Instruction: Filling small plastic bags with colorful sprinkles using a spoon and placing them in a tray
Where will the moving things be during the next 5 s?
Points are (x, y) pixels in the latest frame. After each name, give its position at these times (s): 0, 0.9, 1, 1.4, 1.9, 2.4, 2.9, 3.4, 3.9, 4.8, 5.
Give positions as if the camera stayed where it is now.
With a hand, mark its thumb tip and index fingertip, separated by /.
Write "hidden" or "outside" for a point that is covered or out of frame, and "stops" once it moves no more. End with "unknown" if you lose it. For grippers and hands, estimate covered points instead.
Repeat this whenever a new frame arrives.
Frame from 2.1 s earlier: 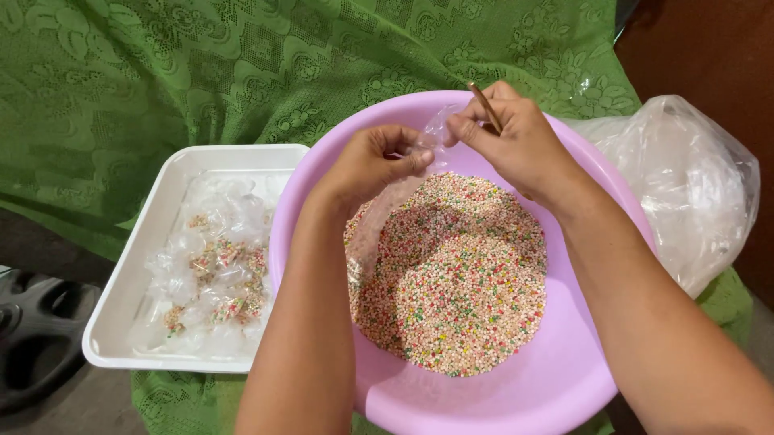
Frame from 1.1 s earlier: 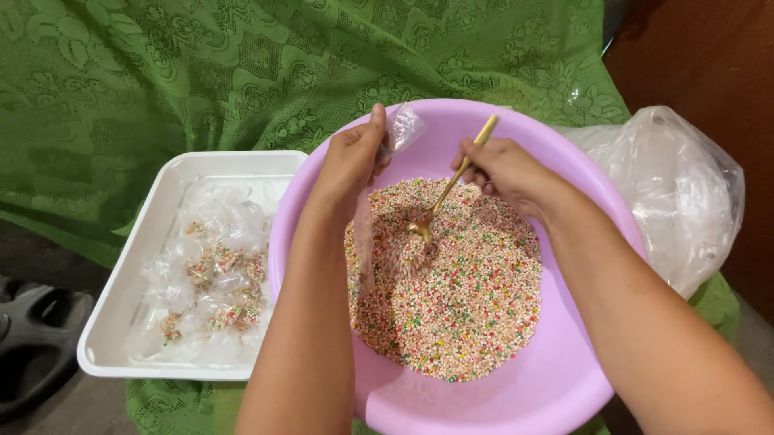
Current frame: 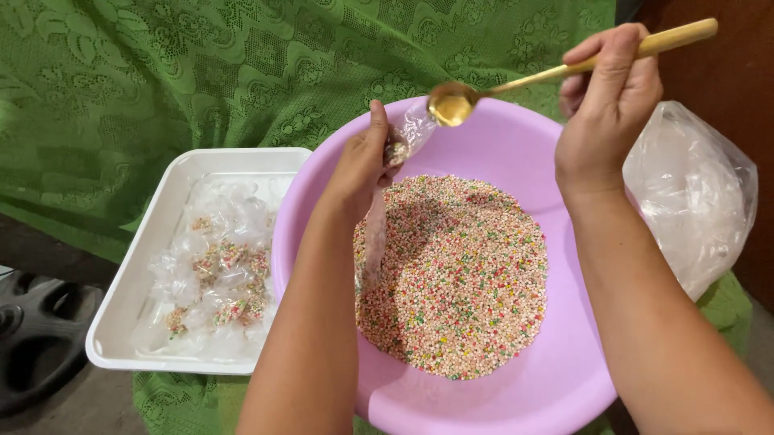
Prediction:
long gold spoon: (556, 73) (532, 121) (551, 106) (551, 86) (545, 98) (474, 163) (466, 180) (550, 105) (564, 86) (518, 120) (549, 96)
small clear plastic bag: (380, 193) (380, 196) (382, 200) (387, 205) (399, 163) (378, 118) (383, 193) (387, 206) (381, 193) (380, 198) (380, 202)
left hand: (378, 102)/(391, 145) (388, 108)/(403, 158) (393, 110)/(408, 160) (401, 116)/(413, 162) (394, 89)/(420, 96) (344, 63)/(374, 65) (403, 115)/(407, 153) (412, 129)/(408, 178) (383, 105)/(392, 152) (385, 110)/(394, 155) (390, 114)/(400, 159)
right hand: (633, 33)/(580, 62) (583, 59)/(559, 91) (621, 46)/(586, 80) (622, 39)/(576, 69) (613, 48)/(569, 75) (472, 100)/(462, 149) (472, 121)/(464, 148) (625, 43)/(584, 80) (648, 37)/(598, 64) (570, 69)/(543, 94) (623, 50)/(588, 74)

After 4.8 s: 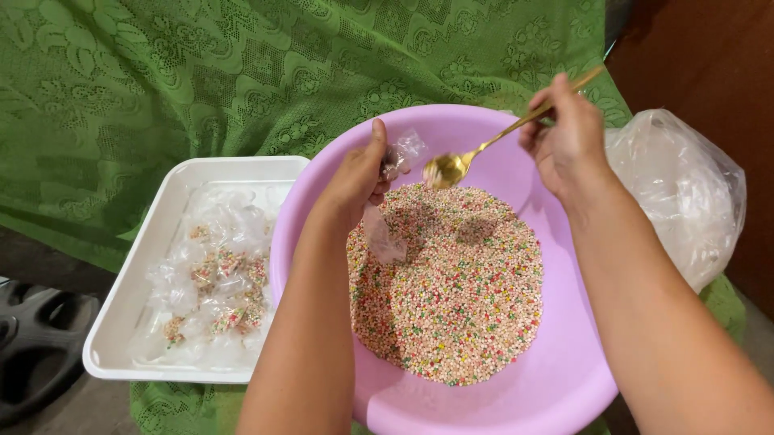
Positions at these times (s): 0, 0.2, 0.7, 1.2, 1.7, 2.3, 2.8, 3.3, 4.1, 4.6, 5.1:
long gold spoon: (510, 128) (540, 104) (542, 102) (457, 261) stops
small clear plastic bag: (376, 205) (376, 209) (384, 193) (408, 156) (447, 143) (425, 169) (429, 131) (433, 155) (193, 236) stops
small clear plastic bag: hidden hidden hidden hidden hidden hidden hidden hidden (597, 122) (431, 128) (419, 164)
left hand: (380, 118)/(390, 163) (385, 122)/(395, 166) (392, 119)/(402, 149) (397, 109)/(393, 97) (437, 183)/(419, 181) (426, 154)/(427, 147) (434, 124)/(436, 121) (438, 117)/(445, 134) (378, 167)/(369, 134) (388, 117)/(392, 123) (351, 154)/(346, 130)
right hand: (561, 77)/(535, 101) (612, 58)/(578, 82) (609, 52)/(565, 86) (447, 131)/(442, 150) (497, 79)/(514, 81) (443, 140)/(442, 137) (419, 144)/(432, 144) (448, 139)/(444, 130) (610, 137)/(602, 121) (468, 130)/(474, 119) (494, 166)/(490, 159)

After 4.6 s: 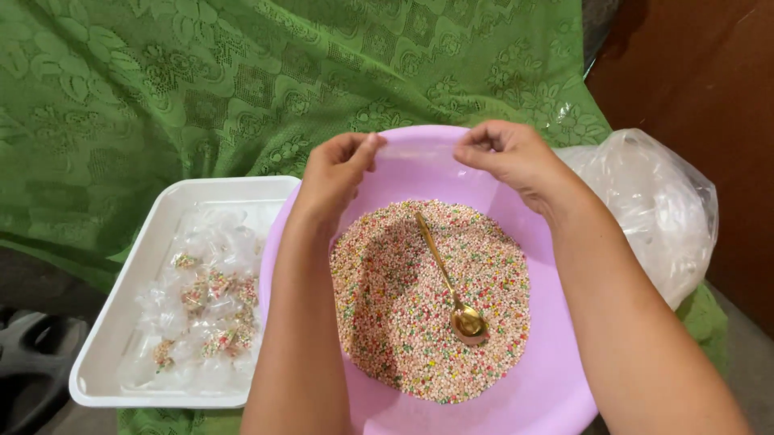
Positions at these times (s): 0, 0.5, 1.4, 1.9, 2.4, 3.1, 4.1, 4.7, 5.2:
long gold spoon: (446, 277) (446, 277) (446, 277) (445, 276) (453, 221) (457, 158) (460, 119) (418, 194) (489, 129)
small clear plastic bag: (417, 150) (408, 183) (417, 203) (386, 219) (350, 242) (351, 253) (356, 240) (363, 238) (354, 257)
left hand: (376, 141)/(380, 145) (341, 176)/(336, 152) (405, 148)/(402, 150) (354, 120)/(369, 127) (393, 153)/(386, 156) (380, 150)/(378, 177) (367, 130)/(391, 175) (345, 121)/(382, 167) (369, 139)/(385, 197)
right hand: (454, 152)/(459, 141) (481, 184)/(477, 177) (405, 178)/(400, 169) (420, 235)/(423, 232) (432, 173)/(434, 188) (495, 116)/(481, 129) (509, 85)/(483, 105) (438, 157)/(430, 175) (542, 90)/(527, 103)

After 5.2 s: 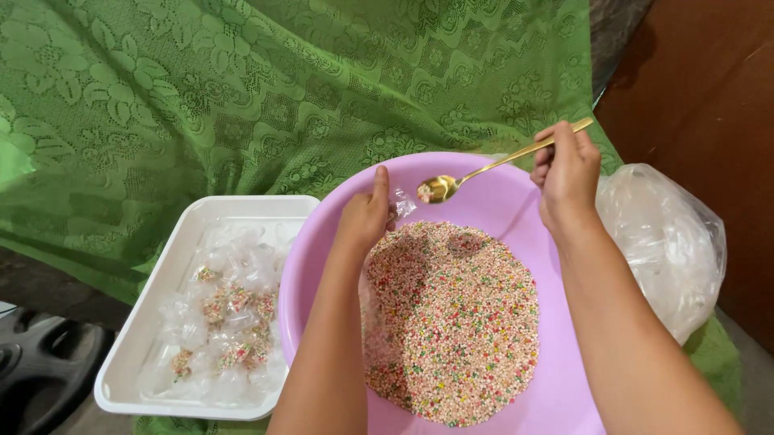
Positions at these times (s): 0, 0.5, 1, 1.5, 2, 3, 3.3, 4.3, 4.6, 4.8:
long gold spoon: (502, 161) (493, 142) (465, 270) (453, 289) stops
small clear plastic bag: (368, 278) (372, 267) (398, 212) (429, 209) (444, 178) (429, 171) (434, 185) (237, 262) stops
small clear plastic bag: hidden hidden hidden hidden hidden hidden hidden hidden (494, 150) (448, 156)
left hand: (387, 166)/(399, 221) (376, 163)/(399, 194) (390, 139)/(400, 135) (440, 169)/(441, 135) (447, 213)/(434, 212) (426, 177)/(424, 173) (440, 195)/(439, 192) (368, 184)/(340, 165) (509, 183)/(498, 139) (437, 162)/(443, 166)
right hand: (553, 125)/(539, 136) (567, 114)/(537, 128) (441, 213)/(447, 220) (418, 185)/(428, 170) (470, 142)/(480, 111) (417, 197)/(432, 186) (448, 180)/(448, 177) (650, 211)/(639, 207) (511, 149)/(507, 142) (467, 166)/(469, 152)

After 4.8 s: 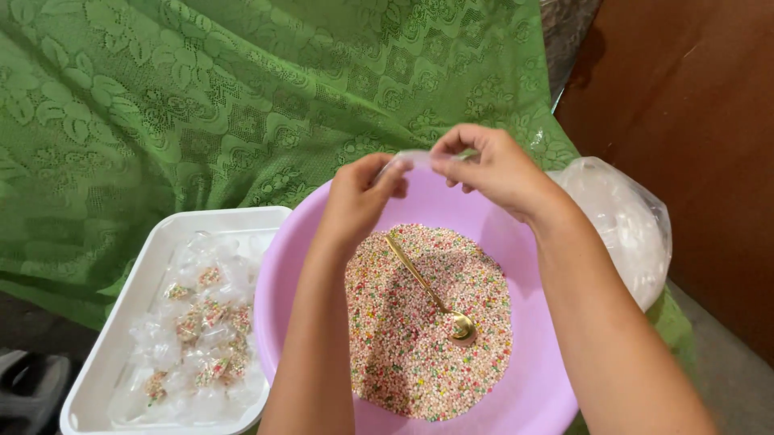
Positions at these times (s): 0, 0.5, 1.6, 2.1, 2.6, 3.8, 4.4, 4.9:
long gold spoon: (427, 286) (427, 286) (427, 286) (439, 258) (436, 242) (435, 213) (412, 231) (460, 177)
small clear plastic bag: (415, 158) (410, 180) (369, 247) (359, 249) (353, 243) (352, 259) (346, 257) (345, 266)
left hand: (404, 165)/(411, 168) (337, 196)/(338, 190) (382, 186)/(384, 177) (365, 165)/(375, 179) (365, 168)/(370, 181) (377, 187)/(380, 188) (357, 167)/(373, 202) (367, 180)/(377, 220)
right hand: (433, 167)/(434, 154) (477, 158)/(470, 147) (403, 257)/(411, 253) (415, 232)/(419, 240) (431, 210)/(436, 222) (453, 177)/(440, 193) (420, 203)/(415, 217) (496, 138)/(480, 153)

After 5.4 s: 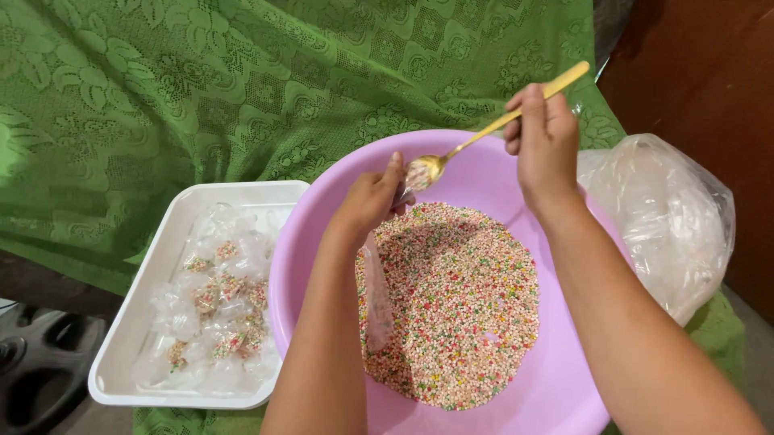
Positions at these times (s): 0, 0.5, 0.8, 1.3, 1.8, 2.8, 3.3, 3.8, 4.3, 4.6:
long gold spoon: (493, 127) (443, 193) (446, 191) (522, 118) (500, 122) (458, 223) (447, 195) (512, 136) (493, 119) (479, 181)
small clear plastic bag: (371, 251) (378, 228) (379, 239) (380, 247) (383, 248) (386, 167) (368, 221) (380, 230) (382, 224) (382, 192)
left hand: (404, 155)/(414, 201) (365, 115)/(406, 166) (376, 126)/(408, 177) (388, 145)/(403, 190) (391, 145)/(414, 194) (343, 101)/(387, 91) (388, 131)/(404, 175) (390, 155)/(397, 195) (386, 139)/(404, 182) (382, 116)/(402, 131)
right hand: (535, 85)/(511, 108) (457, 152)/(452, 173) (467, 152)/(454, 170) (575, 84)/(551, 99) (542, 84)/(520, 105) (452, 172)/(455, 196) (464, 159)/(454, 175) (545, 100)/(524, 117) (542, 87)/(510, 102) (490, 133)/(484, 153)

